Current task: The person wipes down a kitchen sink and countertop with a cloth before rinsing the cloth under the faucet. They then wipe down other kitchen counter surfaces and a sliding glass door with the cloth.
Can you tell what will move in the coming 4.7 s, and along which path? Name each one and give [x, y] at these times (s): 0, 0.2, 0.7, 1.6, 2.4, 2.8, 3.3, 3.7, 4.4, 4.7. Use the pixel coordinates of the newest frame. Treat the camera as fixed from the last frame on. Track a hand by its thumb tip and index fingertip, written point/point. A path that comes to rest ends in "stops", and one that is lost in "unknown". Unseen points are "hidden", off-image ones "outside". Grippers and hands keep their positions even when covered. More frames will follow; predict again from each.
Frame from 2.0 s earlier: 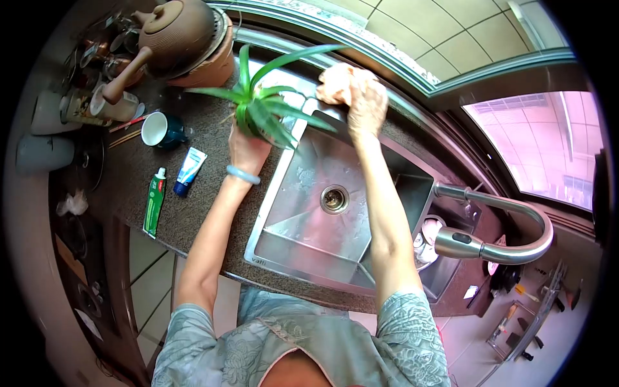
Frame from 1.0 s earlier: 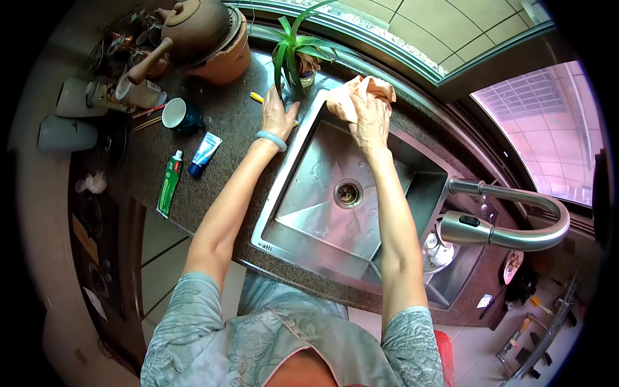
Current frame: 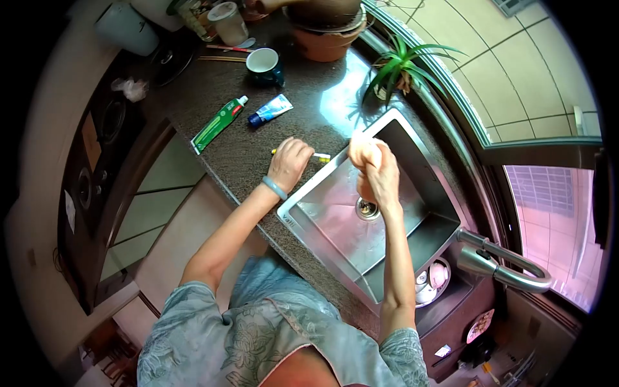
peach cleaning cloth: [366, 157] [329, 101] [302, 127] [329, 82] [351, 114] [285, 108] [266, 206] [343, 285] [381, 240] [355, 237]
yellow toothbrush: [305, 155] [280, 169] [234, 135] [242, 153] [225, 151] [211, 151] [245, 138] [270, 123] [286, 133] [279, 113]
blue and white tube: [271, 110] [271, 110] [271, 109] [254, 137] [235, 132] [221, 134] [257, 127] [280, 113] [280, 109] [277, 105]
left hand: [309, 155]/[309, 152] [278, 171]/[280, 165] [267, 124]/[257, 104] [245, 153]/[237, 136] [228, 149]/[219, 134] [216, 151]/[207, 138] [251, 141]/[245, 126] [273, 126]/[271, 110] [296, 135]/[305, 122] [282, 117]/[284, 103]
right hand: [374, 160]/[376, 143] [341, 102]/[343, 84] [312, 138]/[314, 115] [323, 90]/[334, 71] [356, 126]/[359, 107] [279, 122]/[283, 100] [267, 221]/[263, 205] [336, 293]/[345, 283] [372, 247]/[378, 243] [335, 230]/[335, 230]

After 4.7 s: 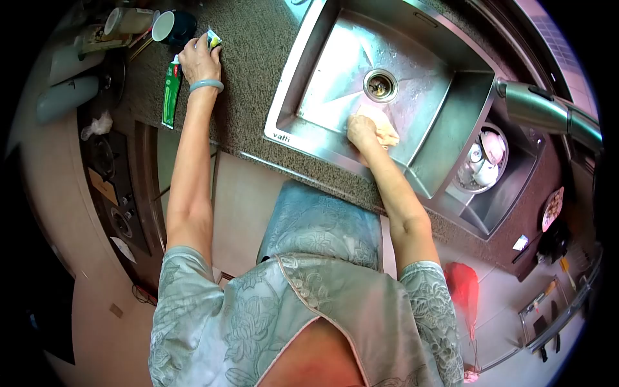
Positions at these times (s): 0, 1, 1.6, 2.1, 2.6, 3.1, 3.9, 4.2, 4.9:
peach cleaning cloth: [379, 126] [343, 35] [327, 106] [362, 43] [397, 113] [336, 24] [280, 117] [310, 68] [462, 65]
yellow toothbrush: [212, 45] [204, 73] stops
blue and white tube: [207, 40] [198, 51] stops
left hand: [217, 46]/[208, 34] [287, 38]/[267, 10] [288, 36]/[269, 9] [283, 39]/[265, 11] [284, 38]/[264, 11] [281, 35]/[263, 11] [273, 30]/[267, 10] [274, 30]/[267, 9] [272, 33]/[261, 13]
right hand: [353, 126]/[354, 127] [324, 49]/[332, 39] [343, 124]/[340, 112] [364, 48]/[362, 32] [389, 129]/[401, 122] [346, 18]/[337, 20] [283, 128]/[290, 104] [321, 69]/[316, 56] [469, 73]/[468, 63]

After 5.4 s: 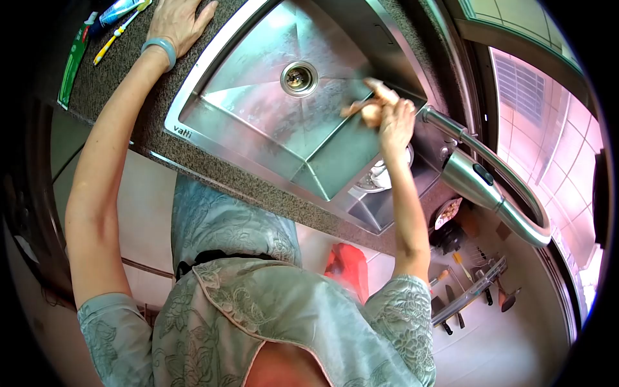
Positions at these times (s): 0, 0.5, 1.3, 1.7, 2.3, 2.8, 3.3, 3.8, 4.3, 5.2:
peach cleaning cloth: [375, 103] [372, 84] [312, 159] [356, 124] [394, 123] [307, 143] [233, 72] [243, 56] [324, 112] [274, 116]
right hand: [387, 112]/[390, 105] [381, 94]/[380, 90] [324, 170]/[321, 167] [355, 148]/[357, 144] [386, 149]/[386, 144] [300, 154]/[305, 144] [235, 61]/[233, 65] [235, 49]/[263, 42] [318, 119]/[336, 107] [279, 122]/[281, 109]

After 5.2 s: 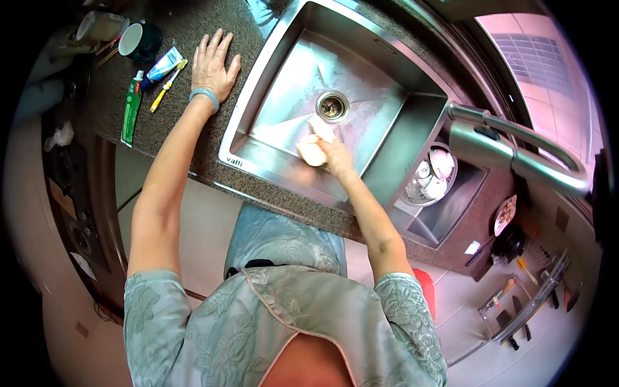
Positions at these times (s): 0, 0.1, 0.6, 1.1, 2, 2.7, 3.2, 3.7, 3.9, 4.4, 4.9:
peach cleaning cloth: [314, 143] [341, 146] [378, 157] [392, 153] [403, 143] [389, 143] [389, 147] [378, 136] [386, 120] [386, 118] [384, 115]
right hand: [320, 148]/[320, 137] [346, 154]/[352, 142] [413, 172]/[388, 149] [459, 159]/[452, 150] [489, 116]/[487, 121] [485, 114]/[492, 117] [483, 113]/[490, 114] [494, 117]/[503, 123] [471, 125]/[475, 126] [412, 116]/[404, 95] [396, 94]/[399, 87]

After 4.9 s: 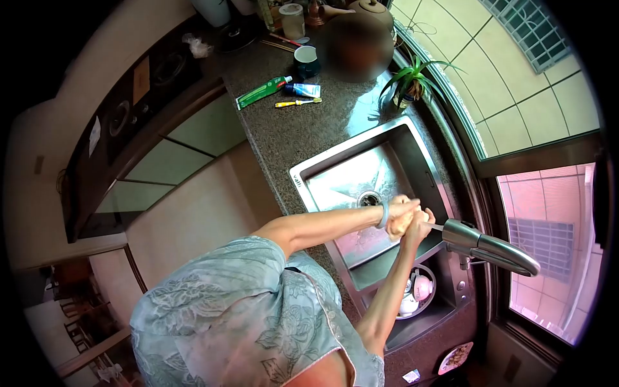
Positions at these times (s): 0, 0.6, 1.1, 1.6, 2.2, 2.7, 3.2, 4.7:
peach cleaning cloth: [406, 220] [395, 222] [401, 223] [412, 216] [406, 209] [402, 211] [394, 216] [407, 215]
left hand: [418, 201]/[412, 211] [410, 198]/[413, 207] [407, 207]/[411, 212] [412, 210]/[418, 211] [411, 190]/[416, 201] [410, 192]/[413, 203] [403, 198]/[410, 205] [412, 208]/[415, 215]
right hand: [420, 212]/[424, 210] [409, 203]/[408, 211] [422, 204]/[421, 212] [435, 215]/[431, 213] [389, 212]/[398, 215] [403, 208]/[414, 209] [410, 207]/[415, 212] [412, 199]/[417, 206]

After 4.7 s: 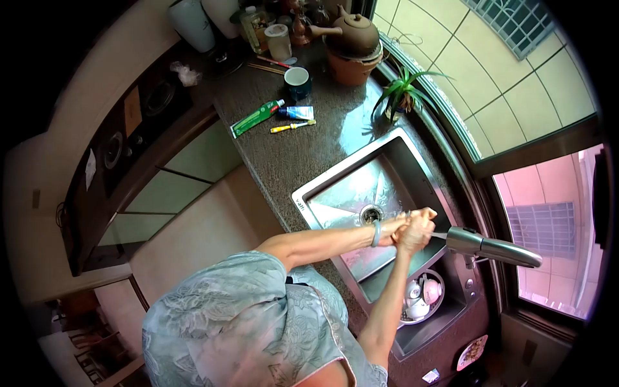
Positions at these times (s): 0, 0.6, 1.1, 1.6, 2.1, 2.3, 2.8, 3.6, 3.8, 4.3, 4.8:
peach cleaning cloth: [410, 226] [398, 237] [398, 235] [420, 232] [417, 234] [410, 243] [413, 232] [420, 238] [415, 240] [417, 254] [404, 246]
left hand: [414, 218]/[417, 225] [412, 220]/[414, 229] [410, 213]/[417, 224] [406, 213]/[405, 236] [413, 226]/[415, 236] [422, 251]/[418, 254] [417, 220]/[420, 233] [427, 223]/[429, 242] [422, 228]/[425, 246] [425, 246]/[430, 262] [407, 256]/[401, 265]
right hand: [413, 211]/[419, 216] [414, 212]/[415, 220] [421, 216]/[422, 219] [428, 231]/[429, 228] [439, 234]/[444, 228] [418, 218]/[415, 217] [436, 226]/[429, 223] [476, 257]/[480, 257] [478, 254]/[480, 252] [427, 259]/[421, 242] [419, 226]/[409, 228]

